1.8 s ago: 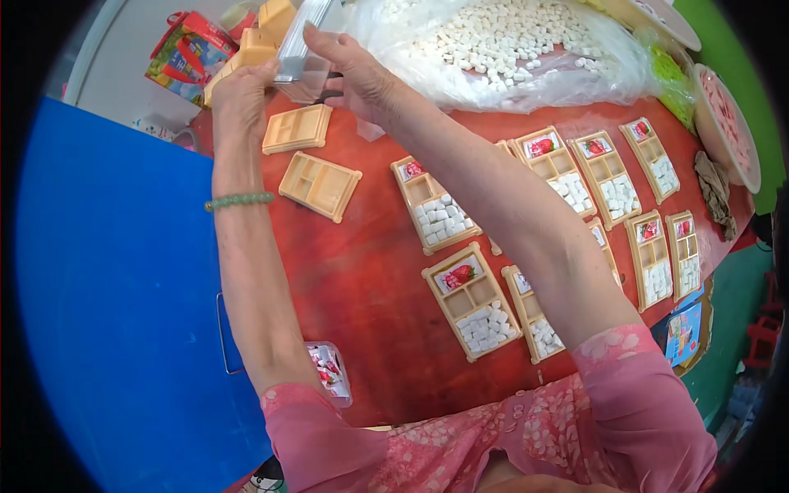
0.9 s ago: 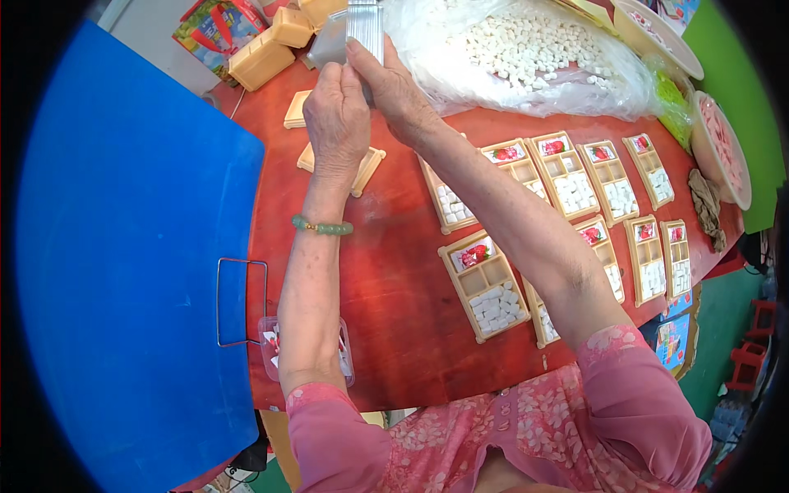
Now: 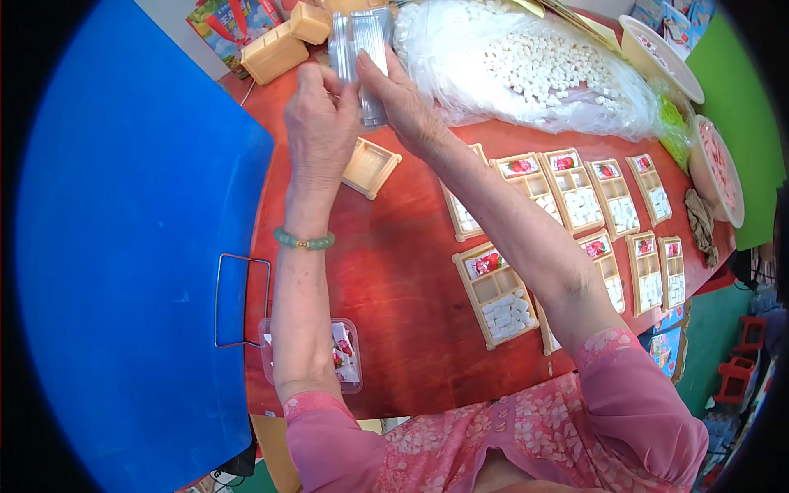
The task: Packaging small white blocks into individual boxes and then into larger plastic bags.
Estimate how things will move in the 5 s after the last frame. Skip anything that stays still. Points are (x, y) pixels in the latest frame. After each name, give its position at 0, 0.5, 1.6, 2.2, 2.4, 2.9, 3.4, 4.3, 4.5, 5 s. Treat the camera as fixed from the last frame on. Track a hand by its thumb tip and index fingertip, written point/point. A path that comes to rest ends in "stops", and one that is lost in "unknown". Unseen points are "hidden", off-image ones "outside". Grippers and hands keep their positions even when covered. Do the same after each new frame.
thick stack of clear plastic lids: (371, 64) (371, 73) (365, 41) stops
thin stack of clear plastic lids: (341, 52) (333, 68) (328, 106) (435, 59) (474, 108) (615, 277) (599, 299) (631, 304) stops
left hand: (349, 78)/(337, 92) (337, 97)/(340, 86) (313, 115)/(315, 108) (436, 117)/(376, 60) (473, 145)/(426, 82) (588, 272)/(630, 230) (574, 277)/(616, 271) (637, 332)/(637, 304) (639, 334)/(638, 311) (641, 331)/(632, 306)
right hand: (365, 55)/(355, 41) (368, 56)/(353, 60) (368, 18)/(372, 15) (498, 67)/(494, 39) (558, 149)/(544, 94) (698, 228)/(700, 206) (699, 227)/(704, 225) (613, 355)/(612, 351) (618, 357)/(616, 352) (620, 362)/(619, 352)

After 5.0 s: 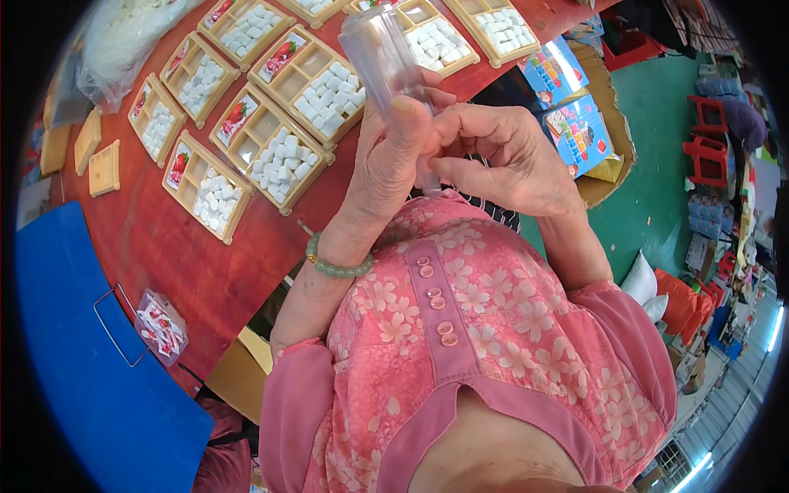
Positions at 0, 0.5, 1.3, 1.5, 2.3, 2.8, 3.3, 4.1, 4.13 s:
thin stack of clear plastic lids: (388, 80) (375, 81) (422, 114) (418, 112) (379, 119) (410, 132) (407, 133) (395, 125) (397, 125)
clear plastic lid: hidden (435, 58) (535, 76) (535, 72) (489, 21) (499, 24) (501, 25) (493, 10) (495, 11)
left hand: (394, 103)/(431, 76) (443, 108)/(423, 60) (492, 126)/(478, 102) (494, 119)/(478, 101) (442, 179)/(407, 89) (471, 206)/(437, 105) (470, 208)/(437, 108) (456, 206)/(423, 110) (450, 204)/(421, 109)
right hand: (437, 172)/(419, 157) (475, 137)/(465, 137) (514, 116)/(509, 69) (526, 98)/(521, 54) (509, 16)/(511, 3) (524, 20)/(529, 2) (530, 15)/(533, 2) (500, 32)/outside (497, 32)/outside

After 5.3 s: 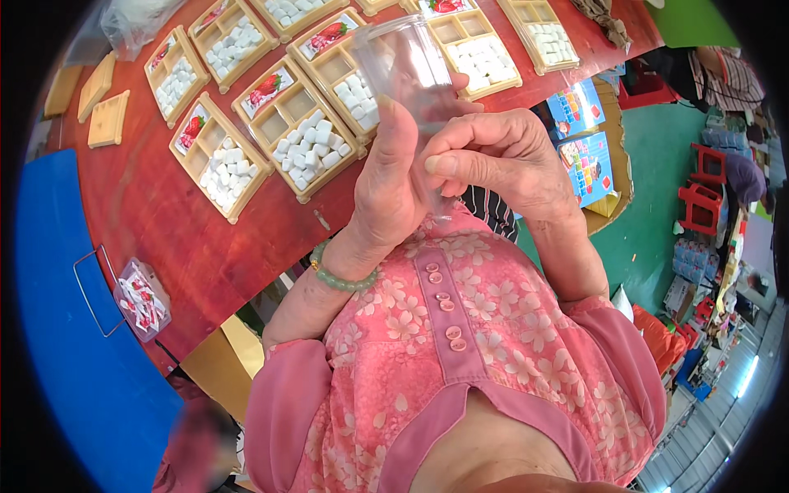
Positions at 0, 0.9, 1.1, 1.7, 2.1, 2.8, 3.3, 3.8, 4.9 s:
thin stack of clear plastic lids: (407, 96) (426, 100) (395, 101) (395, 103) (423, 118) (435, 121) (436, 124) (412, 132) (387, 126)
clear plastic lid: hidden (469, 119) (473, 81) (483, 53) (470, 46) (478, 48) (475, 55) (467, 46) (470, 47)
left hand: (358, 104)/(422, 53) (469, 142)/(469, 78) (463, 140)/(412, 62) (461, 142)/(411, 64) (483, 176)/(432, 82) (494, 184)/(453, 93) (488, 185)/(457, 92) (469, 191)/(430, 97) (306, 139)/(407, 87)
right hand: (438, 164)/(427, 160) (480, 157)/(475, 159) (513, 141)/(498, 141) (523, 57)/(526, 25) (509, 44)/(506, 19) (521, 45)/(522, 26) (516, 50)/(514, 33) (485, 44)/(492, 5) (407, 212)/(404, 204)

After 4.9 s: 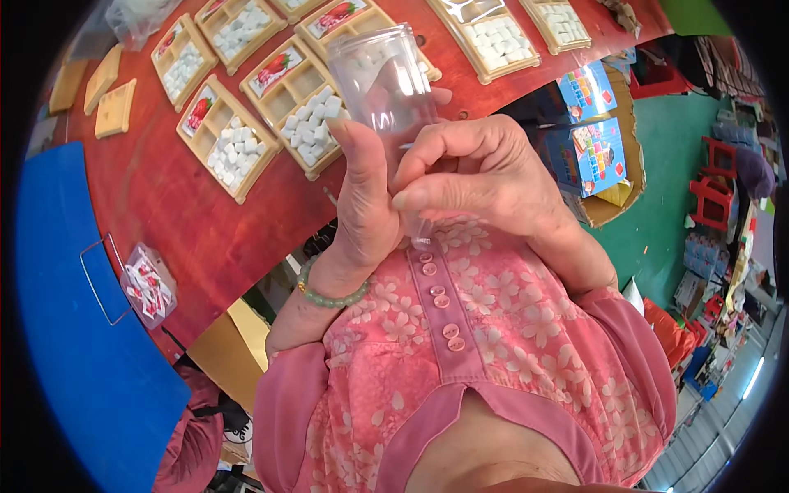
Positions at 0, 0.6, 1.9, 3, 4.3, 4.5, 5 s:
thin stack of clear plastic lids: (386, 108) (370, 123) (253, 193) (291, 179) (233, 234) (232, 235) (231, 243)
clear plastic lid: hidden hidden (292, 102) (373, 115) (379, 55) (374, 60) (357, 80)
left hand: (297, 124)/(408, 69) (323, 145)/(402, 86) (298, 180)/(273, 134) (353, 187)/(330, 134) (264, 238)/(257, 193) (264, 240)/(257, 196) (258, 241)/(252, 197)
right hand: (408, 198)/(406, 191) (413, 198)/(395, 189) (599, 372)/(484, 357) (427, 137)/(450, 141) (398, 29)/(403, 6) (403, 38)/(402, 18) (361, 69)/(343, 26)

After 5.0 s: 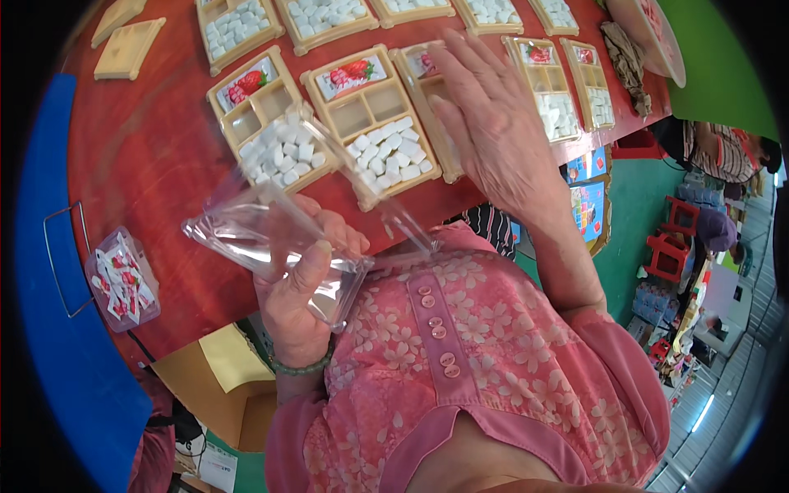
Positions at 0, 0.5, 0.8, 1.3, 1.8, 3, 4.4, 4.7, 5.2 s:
thin stack of clear plastic lids: (279, 249) (248, 270) (262, 255) (258, 236) (261, 231) (317, 225) (237, 267) (238, 264) (240, 275)
clear plastic lid: (439, 108) (463, 95) stops
clear plastic lid: (323, 191) (277, 219) (301, 203) (386, 139) (381, 126) (365, 124) (371, 127) (368, 132) (376, 126)
left hand: (321, 254)/(311, 199) (280, 265)/(272, 209) (305, 256)/(290, 201) (300, 250)/(277, 182) (308, 255)/(282, 177) (382, 277)/(327, 172) (275, 315)/(270, 200) (278, 313)/(271, 199) (259, 324)/(254, 206)
right hand: (448, 100)/(446, 53) (444, 84)/(445, 38) (394, 196)/(375, 116) (434, 109)/(424, 76) (426, 103)/(430, 83) (394, 126)/(383, 85) (349, 200)/(333, 99) (337, 181)/(336, 97) (346, 183)/(354, 82)

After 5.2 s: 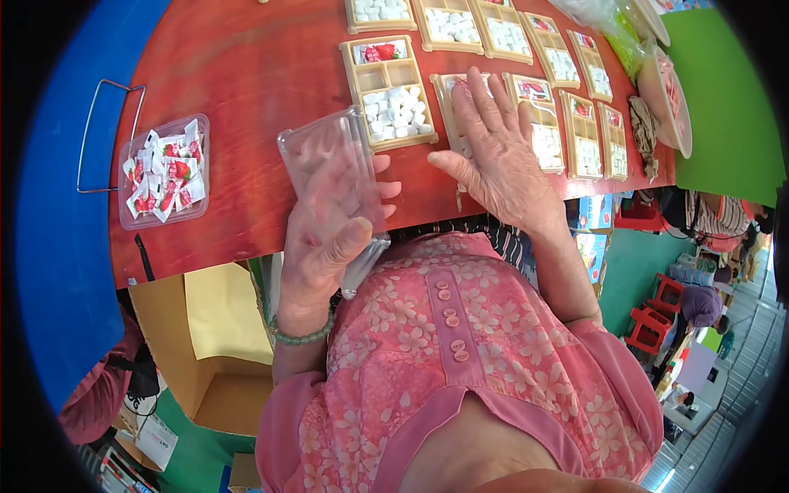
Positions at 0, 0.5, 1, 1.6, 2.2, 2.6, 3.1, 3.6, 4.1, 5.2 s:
thin stack of clear plastic lids: (335, 191) (273, 206) (334, 205) (416, 193) (443, 167) (390, 186) (334, 186) (273, 229) (255, 230) (357, 163)
clear plastic lid: hidden hidden hidden hidden hidden (466, 178) (438, 149) (372, 158) (353, 159) (437, 117)
beige compartment tray with white blocks: (388, 94) (352, 109) (315, 119) stops
left hand: (361, 228)/(357, 146) (234, 247)/(290, 155) (273, 219)/(341, 159) (376, 193)/(445, 185) (470, 212)/(445, 147) (451, 205)/(408, 130) (411, 189)/(366, 137) (347, 226)/(316, 175) (320, 224)/(288, 185) (411, 167)/(382, 119)
right hand: (434, 158)/(462, 86) (367, 164)/(385, 87) (342, 249)/(334, 226) (421, 205)/(406, 207) (455, 230)/(447, 222) (479, 223)/(470, 226) (483, 185)/(478, 185) (448, 186)/(456, 189) (412, 177)/(403, 180) (647, 142)/(655, 141)

